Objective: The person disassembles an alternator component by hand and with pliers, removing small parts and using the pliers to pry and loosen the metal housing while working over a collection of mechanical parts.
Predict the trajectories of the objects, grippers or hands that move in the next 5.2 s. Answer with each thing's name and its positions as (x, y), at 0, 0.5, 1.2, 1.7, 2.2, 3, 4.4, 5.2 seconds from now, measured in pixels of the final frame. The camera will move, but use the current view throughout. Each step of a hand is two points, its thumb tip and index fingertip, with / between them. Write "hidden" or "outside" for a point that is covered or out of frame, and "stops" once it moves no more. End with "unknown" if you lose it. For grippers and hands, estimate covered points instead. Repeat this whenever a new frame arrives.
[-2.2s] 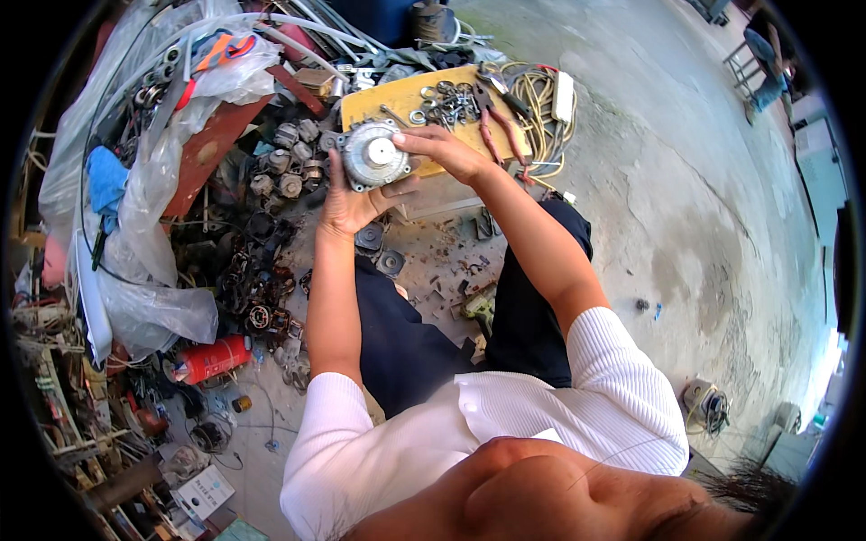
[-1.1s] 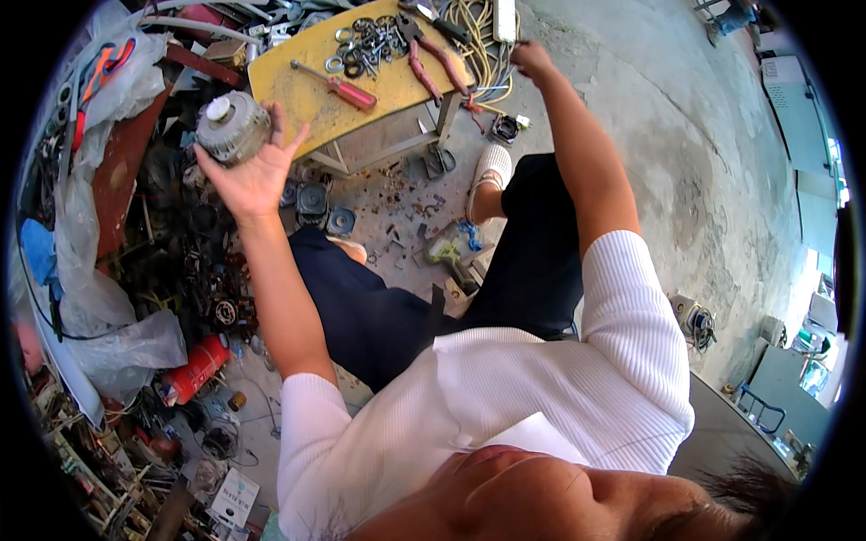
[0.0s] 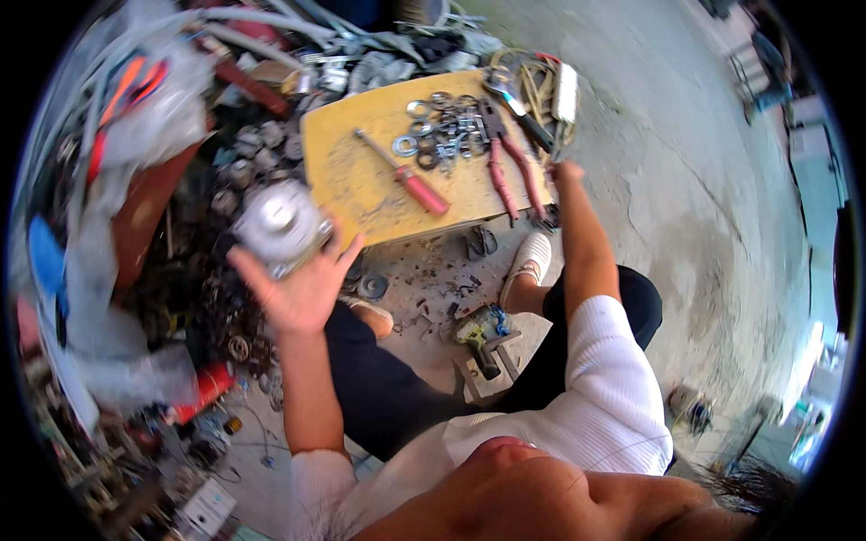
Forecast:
round silver motor housing with white cap: (281, 226) (297, 207) (308, 193) (308, 190) (317, 191) (316, 189) (346, 182) (353, 170)
black-handled screwdriver: hidden (436, 254) (382, 256) (354, 259) (348, 244) (372, 243) (409, 236) (418, 224)
left hand: (229, 255)/(289, 195) (250, 226)/(324, 174) (266, 201)/(313, 163) (265, 193)/(311, 159) (282, 187)/(324, 164) (289, 184)/(321, 160) (363, 187)/(326, 165) (377, 169)/(307, 154)
right hand: (547, 166)/(553, 173) (481, 295)/(457, 241) (411, 294)/(391, 251) (376, 288)/(359, 246) (362, 277)/(355, 236) (393, 276)/(372, 231) (420, 270)/(414, 224) (427, 252)/(420, 210)

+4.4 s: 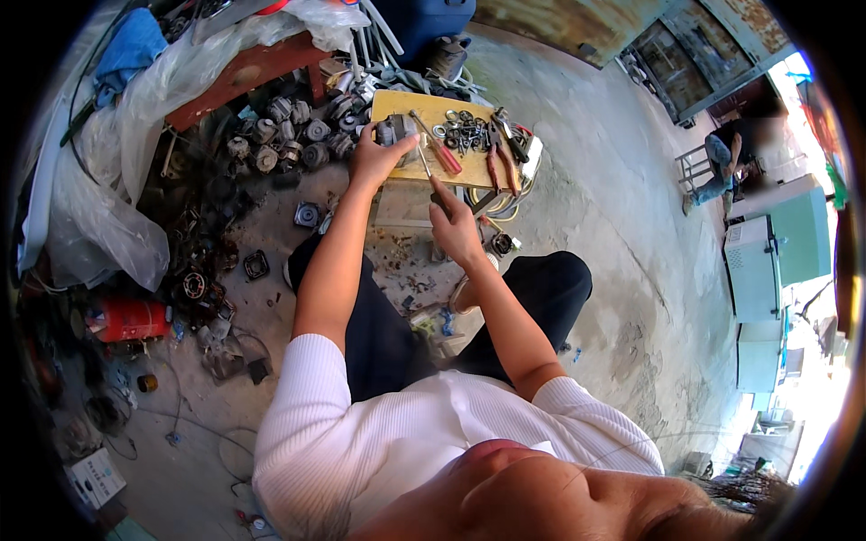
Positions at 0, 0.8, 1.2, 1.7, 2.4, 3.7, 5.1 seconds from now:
left hand: (416, 139)/(382, 125) (420, 138)/(372, 114) (428, 151)/(397, 110) (415, 160)/(395, 121) (411, 149)/(395, 123) (416, 152)/(390, 123) (408, 144)/(397, 123)
right hand: (432, 206)/(436, 176) (438, 198)/(440, 171) (442, 213)/(438, 192) (431, 209)/(424, 188) (428, 203)/(423, 185) (425, 213)/(421, 196) (421, 192)/(418, 174)

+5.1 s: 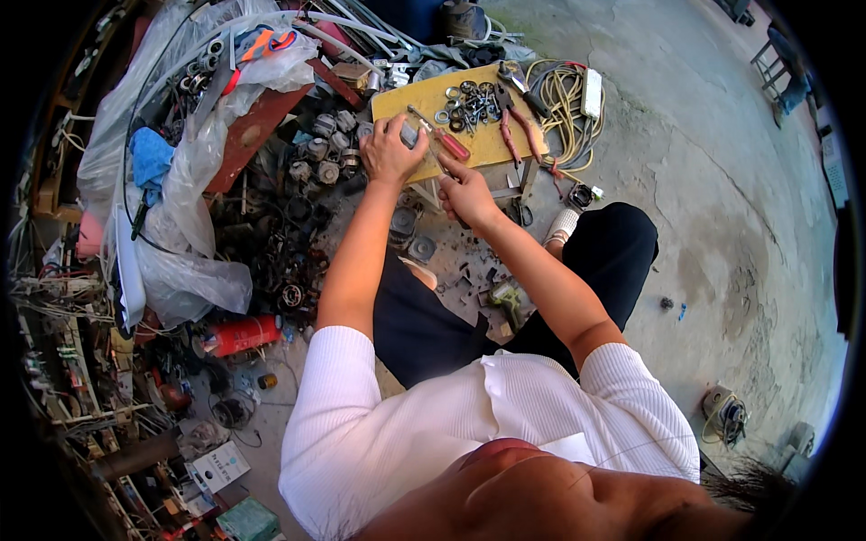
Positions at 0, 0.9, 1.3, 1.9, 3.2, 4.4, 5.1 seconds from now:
left hand: (420, 131)/(403, 115) (421, 129)/(405, 114) (414, 127)/(404, 112) (414, 130)/(404, 117) (409, 126)/(401, 116) (408, 124)/(401, 115) (408, 117)/(403, 105)

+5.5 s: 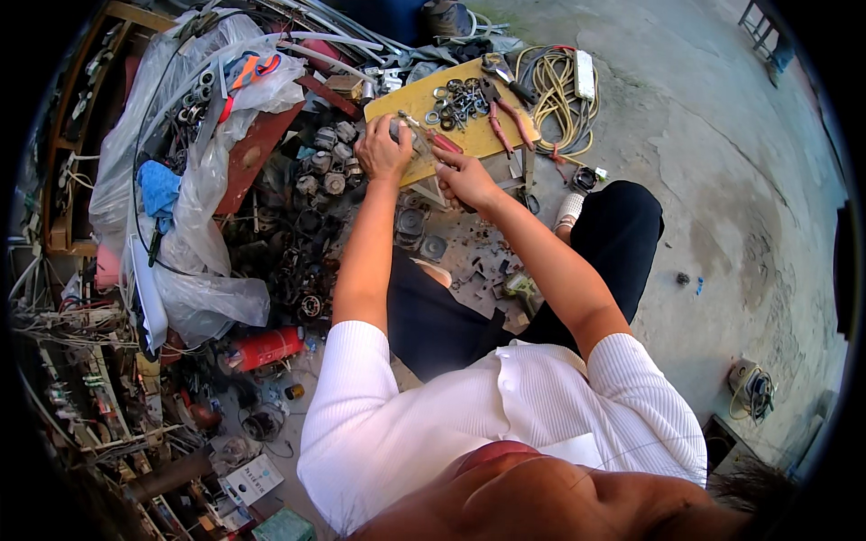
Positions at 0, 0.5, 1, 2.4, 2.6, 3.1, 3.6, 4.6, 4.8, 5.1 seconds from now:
black-handled screwdriver: (440, 162) (442, 163) (426, 166) (441, 163) (445, 159) (430, 162) (435, 165) (421, 167) (418, 166) (432, 168)
right hand: (437, 168)/(434, 150) (436, 162)/(433, 147) (424, 182)/(427, 160) (439, 170)/(433, 152) (441, 165)/(435, 147) (428, 177)/(430, 155) (428, 170)/(424, 152) (417, 183)/(421, 164) (416, 184)/(421, 161) (431, 179)/(428, 160)

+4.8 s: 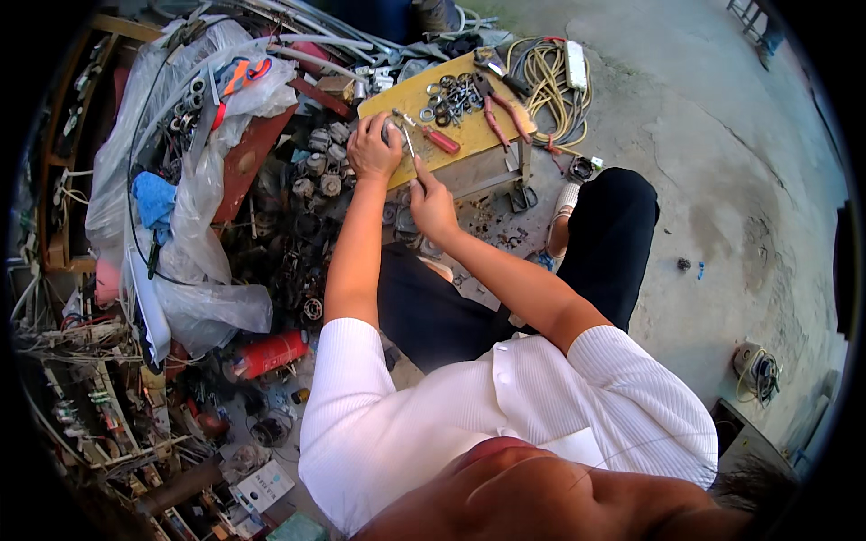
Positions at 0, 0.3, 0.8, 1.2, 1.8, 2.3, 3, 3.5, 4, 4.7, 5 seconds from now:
black-handled screwdriver: (415, 164) (429, 169) (433, 163) (420, 163) (427, 157) (427, 155) (410, 155) (431, 154) (426, 157) (419, 155) (445, 157)
right hand: (414, 183)/(418, 159) (428, 176)/(425, 158) (429, 169)/(428, 155) (416, 185)/(420, 164) (436, 167)/(430, 151) (427, 156)/(421, 142) (420, 181)/(420, 157) (435, 168)/(427, 151) (427, 166)/(424, 151) (422, 175)/(426, 149) (464, 167)/(469, 157)

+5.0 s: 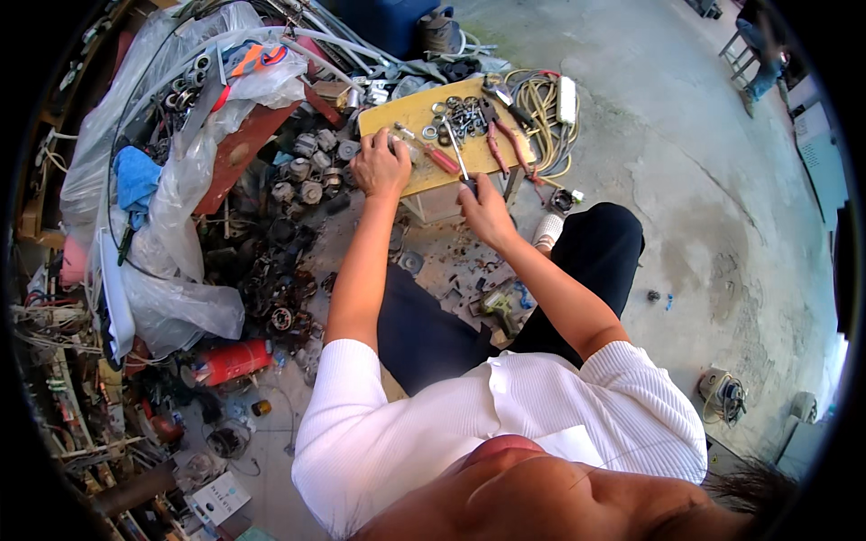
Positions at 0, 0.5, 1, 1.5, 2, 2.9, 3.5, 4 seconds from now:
black-handled screwdriver: (464, 173) (500, 132) (478, 114) (438, 128) (426, 133) stops
red-handled pliers: (497, 130) (497, 130) (497, 130) (497, 130) (498, 130) (502, 91) (450, 149) (444, 155)
left hand: (396, 139)/(386, 129) (408, 138)/(394, 127) (372, 123)/(360, 115) (348, 127)/(339, 120) (339, 128)/(327, 121) (368, 134)/(352, 128) (420, 163)/(384, 135) (401, 167)/(367, 139)
right hand: (462, 187)/(467, 178) (515, 141)/(523, 134) (492, 129)/(504, 124) (454, 152)/(458, 141) (486, 142)/(503, 118) (515, 102)/(498, 103) (456, 162)/(444, 165) (460, 177)/(445, 176)

